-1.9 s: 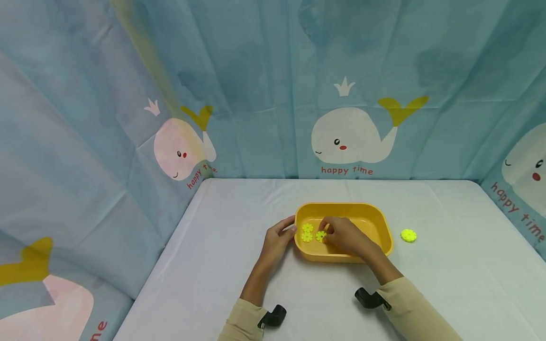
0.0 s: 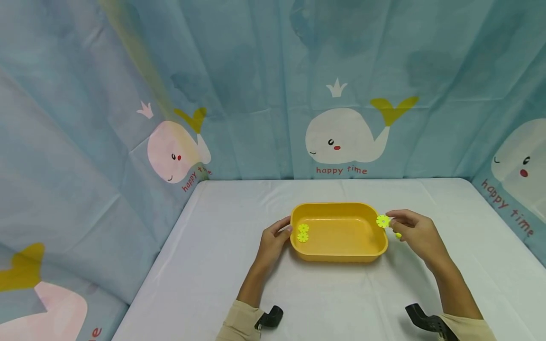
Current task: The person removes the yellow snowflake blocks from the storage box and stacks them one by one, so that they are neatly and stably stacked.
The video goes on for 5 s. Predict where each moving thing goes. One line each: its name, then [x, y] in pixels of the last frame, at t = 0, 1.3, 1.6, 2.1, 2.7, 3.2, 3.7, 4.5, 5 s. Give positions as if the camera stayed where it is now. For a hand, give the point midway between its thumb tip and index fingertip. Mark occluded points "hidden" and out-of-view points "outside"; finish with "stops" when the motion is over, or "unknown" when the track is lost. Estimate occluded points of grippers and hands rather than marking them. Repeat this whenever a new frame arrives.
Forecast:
yellow snowflake block: [383, 222] [406, 230] [405, 232] stops
right hand: [386, 218] [411, 228] [412, 230] [412, 230] [405, 233] [400, 234] [401, 234] [397, 221] [370, 213]

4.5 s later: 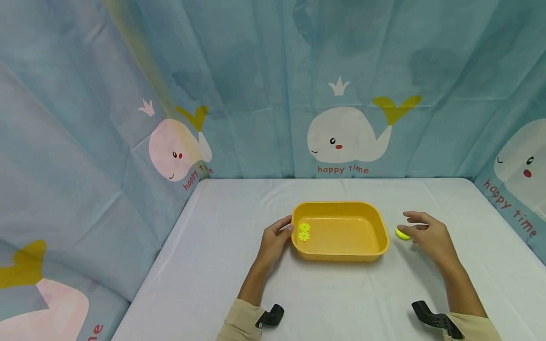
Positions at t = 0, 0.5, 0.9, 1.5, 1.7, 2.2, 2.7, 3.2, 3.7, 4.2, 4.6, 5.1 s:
right hand: [398, 221] [372, 213] [348, 216] [322, 224] [315, 227] [306, 229] [303, 230] [302, 233] [299, 235] [299, 237] [299, 239] [306, 234]

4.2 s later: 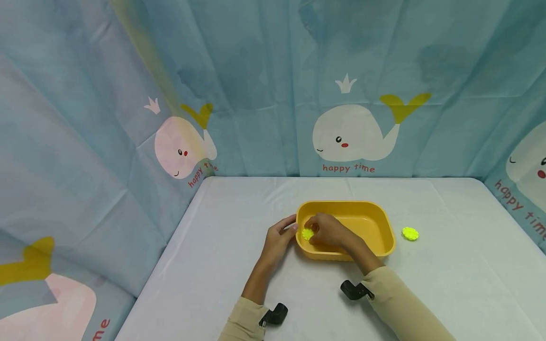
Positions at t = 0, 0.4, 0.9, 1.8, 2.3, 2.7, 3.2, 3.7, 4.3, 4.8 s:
yellow snowflake block: [307, 233] [309, 233] [314, 229] [360, 218] [386, 217] [406, 220] [414, 224] [413, 230] stops
right hand: [303, 236] [303, 238] [310, 233] [356, 221] [382, 219] [401, 222] [410, 227] [411, 232] stops

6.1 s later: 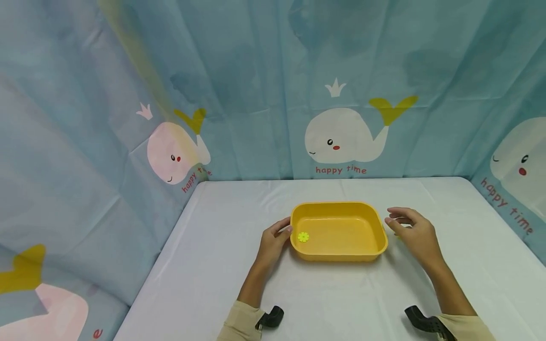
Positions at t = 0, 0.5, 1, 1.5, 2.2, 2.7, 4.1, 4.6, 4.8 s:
yellow snowflake block: [303, 237] [303, 237] [303, 237] [303, 237] [303, 237] [303, 238] [304, 242] [312, 236] [319, 232]
right hand: [385, 215] [355, 219] [327, 227] [312, 237] [299, 239] [298, 239] [303, 241] [312, 235] [319, 231]

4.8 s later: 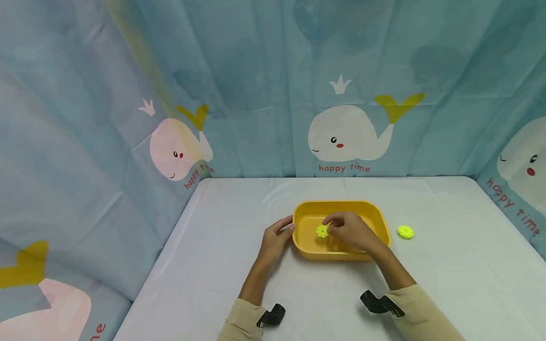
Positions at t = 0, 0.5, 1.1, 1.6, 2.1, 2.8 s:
yellow snowflake block: [322, 231] [346, 223] [378, 219] [396, 219] [408, 222] [409, 228]
right hand: [322, 230] [347, 221] [381, 216] [400, 218] [413, 221] [413, 228]

